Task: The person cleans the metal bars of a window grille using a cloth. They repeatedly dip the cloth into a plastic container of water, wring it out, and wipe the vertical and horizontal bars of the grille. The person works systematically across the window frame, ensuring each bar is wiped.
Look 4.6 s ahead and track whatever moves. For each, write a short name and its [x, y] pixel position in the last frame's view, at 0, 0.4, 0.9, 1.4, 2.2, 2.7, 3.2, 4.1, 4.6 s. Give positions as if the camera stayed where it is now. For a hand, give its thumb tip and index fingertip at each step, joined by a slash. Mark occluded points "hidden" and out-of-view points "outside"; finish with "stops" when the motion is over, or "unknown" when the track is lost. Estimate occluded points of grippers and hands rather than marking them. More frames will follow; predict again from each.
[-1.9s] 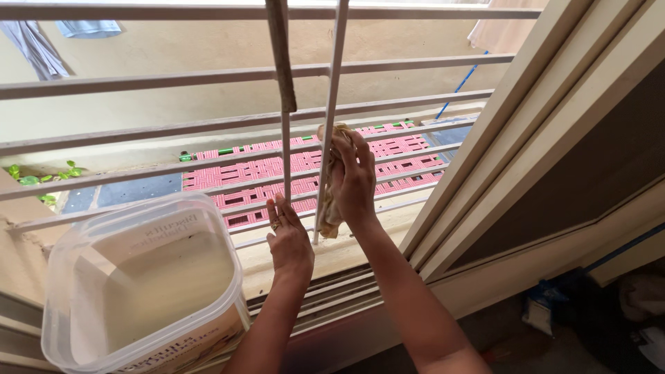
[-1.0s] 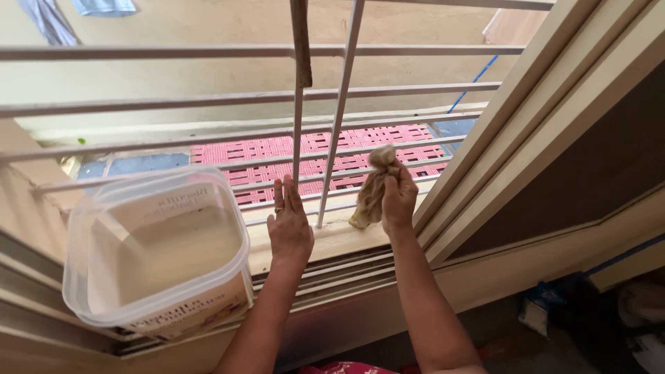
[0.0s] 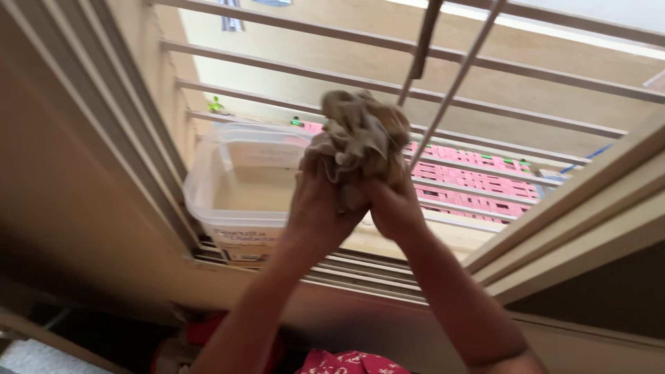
beige cleaning cloth: [356, 140] [262, 170] [283, 194] [289, 210] [264, 111] [294, 205] [279, 161] [293, 138] [287, 151]
left hand: [369, 200]/[351, 149] [216, 165]/[218, 164] [252, 170]/[246, 179] [258, 178]/[254, 188] [249, 182]/[246, 182] [252, 174]/[248, 183] [273, 170]/[256, 107] [281, 96]/[278, 101] [294, 116]/[305, 115]
right hand: [357, 181]/[357, 141] [244, 174]/[248, 146] [258, 213]/[257, 199] [261, 218]/[258, 206] [272, 105]/[252, 63] [300, 222]/[294, 220] [302, 150]/[277, 133] [312, 113]/[286, 117] [275, 153]/[266, 164]

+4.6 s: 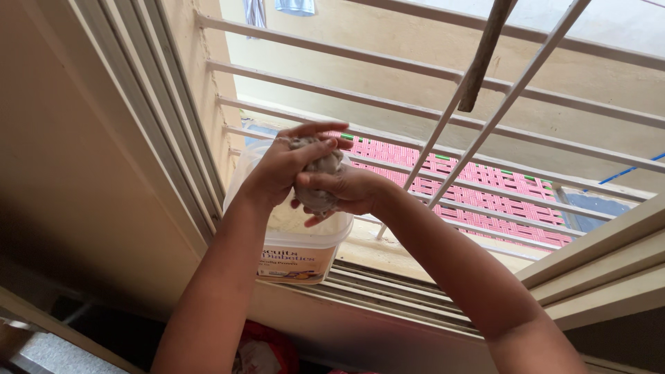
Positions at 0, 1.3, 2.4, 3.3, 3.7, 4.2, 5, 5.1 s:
beige cleaning cloth: [318, 175] [300, 186] [361, 143] [467, 223] [526, 188] [562, 202] [510, 190] [497, 187]
left hand: [330, 141]/[340, 140] [294, 131]/[290, 145] [381, 126]/[331, 97] [468, 237]/[459, 210] [521, 207]/[532, 183] [580, 210]/[610, 201] [502, 190]/[522, 188] [487, 188]/[505, 186]
right hand: [306, 177]/[293, 185] [277, 209]/[290, 194] [340, 172]/[362, 127] [461, 296]/[458, 274] [451, 289]/[449, 279] [440, 283]/[449, 265] [450, 288]/[447, 282] [451, 288]/[448, 282]

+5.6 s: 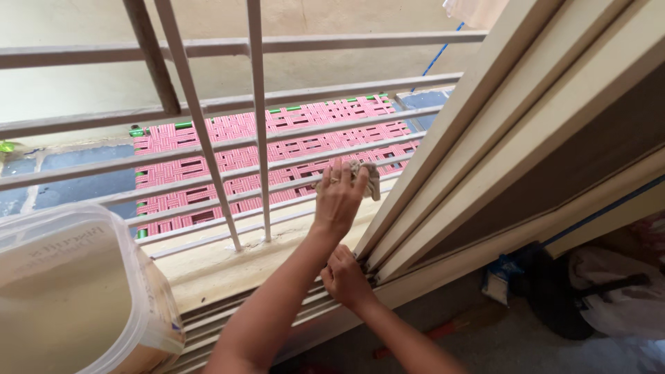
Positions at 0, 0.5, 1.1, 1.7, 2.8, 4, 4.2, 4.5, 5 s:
beige cleaning cloth: [361, 178] [343, 179] [301, 215] [365, 188] [343, 209] [282, 260] [302, 249] [240, 256] [267, 261]
left hand: [354, 188]/[362, 168] [340, 177]/[337, 173] [310, 226]/[288, 210] [358, 196]/[357, 184] [342, 215]/[336, 203] [283, 264]/[267, 254] [292, 287]/[288, 276] [235, 296]/[225, 286] [238, 297]/[233, 283]
right hand: [327, 267]/[322, 257] [327, 269]/[325, 263] [323, 273]/[324, 270] [320, 275]/[325, 268] [324, 272]/[322, 255] [297, 295]/[307, 260] [308, 258]/[316, 233] [249, 268]/[245, 248] [272, 271]/[268, 255]

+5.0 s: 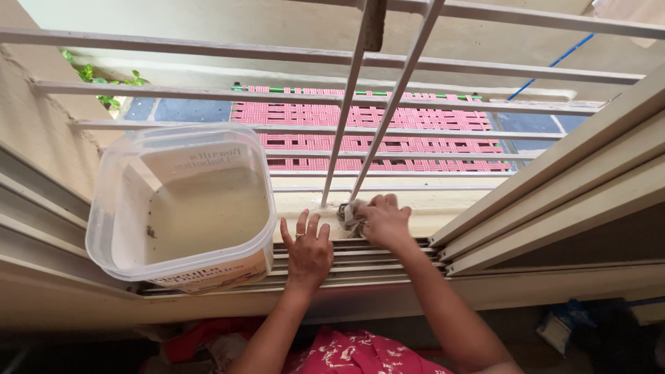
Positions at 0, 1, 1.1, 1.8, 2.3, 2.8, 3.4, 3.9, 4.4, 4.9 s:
beige cleaning cloth: [355, 217] [375, 225] [357, 217] [410, 80] [344, 174] [350, 101] [319, 175] [373, 195] [434, 128] [523, 108]
right hand: [358, 227]/[356, 213] [311, 228]/[322, 177] [335, 228]/[353, 185] [423, 66]/[461, 58] [349, 185]/[360, 172] [347, 95]/[363, 77] [327, 190]/[323, 175] [378, 177]/[413, 156] [409, 131]/[411, 107] [510, 124]/[558, 102]

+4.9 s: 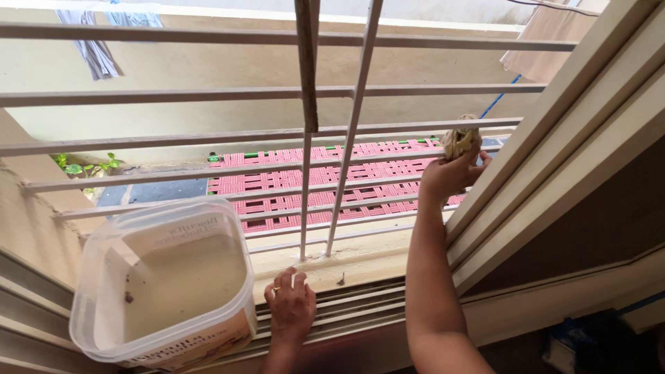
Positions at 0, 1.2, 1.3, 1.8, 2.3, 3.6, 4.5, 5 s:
beige cleaning cloth: [460, 143] [379, 131] [360, 152] [465, 121] [459, 123] [363, 133] [416, 94] [410, 68]
left hand: [308, 288]/[303, 275] [310, 288]/[304, 275] [310, 288]/[303, 275] [310, 288]/[304, 276] [335, 253]/[330, 238] [315, 146]/[295, 131] stops
right hand: [451, 158]/[482, 135] [372, 128]/[385, 123] [361, 144]/[375, 120] [444, 140]/[481, 125] [439, 131]/[497, 119] [369, 97]/[373, 81] [433, 83]/[424, 49] [409, 84]/[408, 41]

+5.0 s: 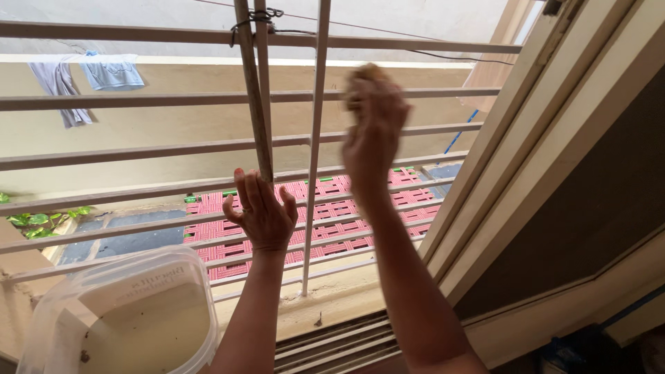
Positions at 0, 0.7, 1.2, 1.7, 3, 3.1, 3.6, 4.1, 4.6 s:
beige cleaning cloth: [361, 109] [347, 167] [317, 119] [319, 226] [315, 202] [307, 232] [240, 194] [86, 247] [19, 239]
left hand: [279, 188]/[259, 172] [276, 191]/[259, 173] [276, 189]/[259, 170] [282, 202]/[257, 173] [252, 314]/[235, 289] [233, 321]/[214, 294] outside outside outside/[24, 362]
right hand: [361, 124]/[352, 88] [396, 128]/[362, 107] [296, 124]/[297, 103] [302, 211]/[300, 192] [301, 177]/[285, 140] [281, 200]/[261, 164] [232, 175]/[229, 128] [13, 185]/[3, 168] outside

